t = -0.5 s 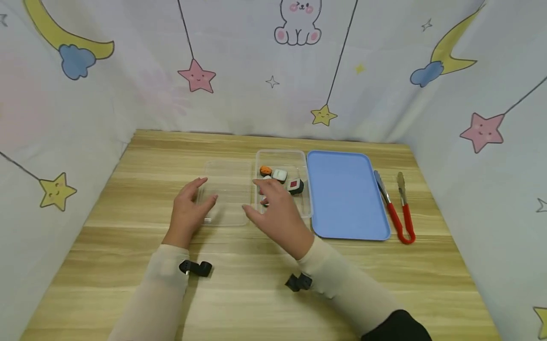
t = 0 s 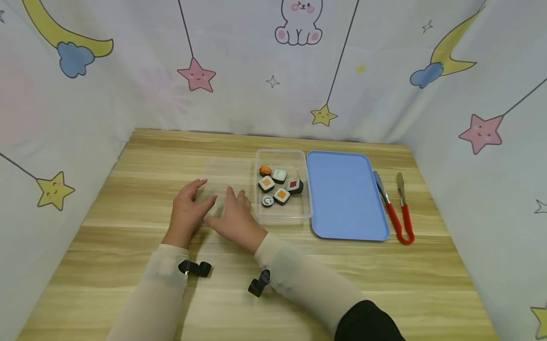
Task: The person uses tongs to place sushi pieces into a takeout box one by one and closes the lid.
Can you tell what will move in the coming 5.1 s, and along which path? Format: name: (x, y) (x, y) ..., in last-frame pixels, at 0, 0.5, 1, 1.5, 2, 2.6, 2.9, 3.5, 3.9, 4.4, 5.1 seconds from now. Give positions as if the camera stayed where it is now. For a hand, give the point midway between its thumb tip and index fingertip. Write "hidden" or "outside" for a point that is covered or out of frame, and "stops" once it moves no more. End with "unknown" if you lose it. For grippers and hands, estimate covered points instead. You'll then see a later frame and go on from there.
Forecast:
clear plastic box lid: (225, 192) (225, 192) (217, 189) (219, 177) (244, 172) (256, 171) (258, 167) (266, 154) (272, 156) (279, 164) (282, 176)
left hand: (208, 188) (205, 187) (191, 181) (192, 174) (217, 166) (224, 163) (227, 161) (235, 160) (240, 163) (244, 167) (249, 172)
right hand: (215, 199) (224, 196) (218, 190) (231, 176) (265, 170) (277, 170) (279, 170) (288, 167) (294, 168) (299, 166) (300, 166)

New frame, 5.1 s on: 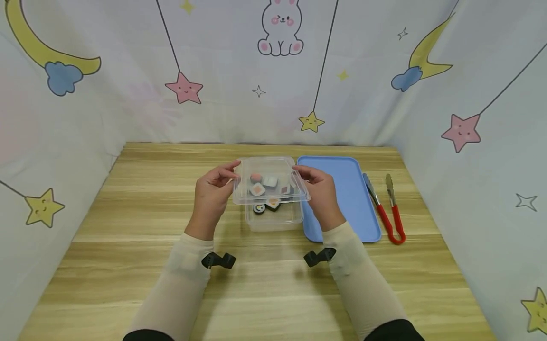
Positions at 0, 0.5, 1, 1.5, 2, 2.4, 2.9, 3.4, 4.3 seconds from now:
left hand: (237, 179) (238, 175) (240, 176) (243, 177) (248, 181) (248, 183) (249, 183) (246, 183) (256, 173)
right hand: (287, 171) (289, 172) (293, 172) (289, 176) (290, 177) (289, 180) (289, 181) (292, 182) (273, 174)

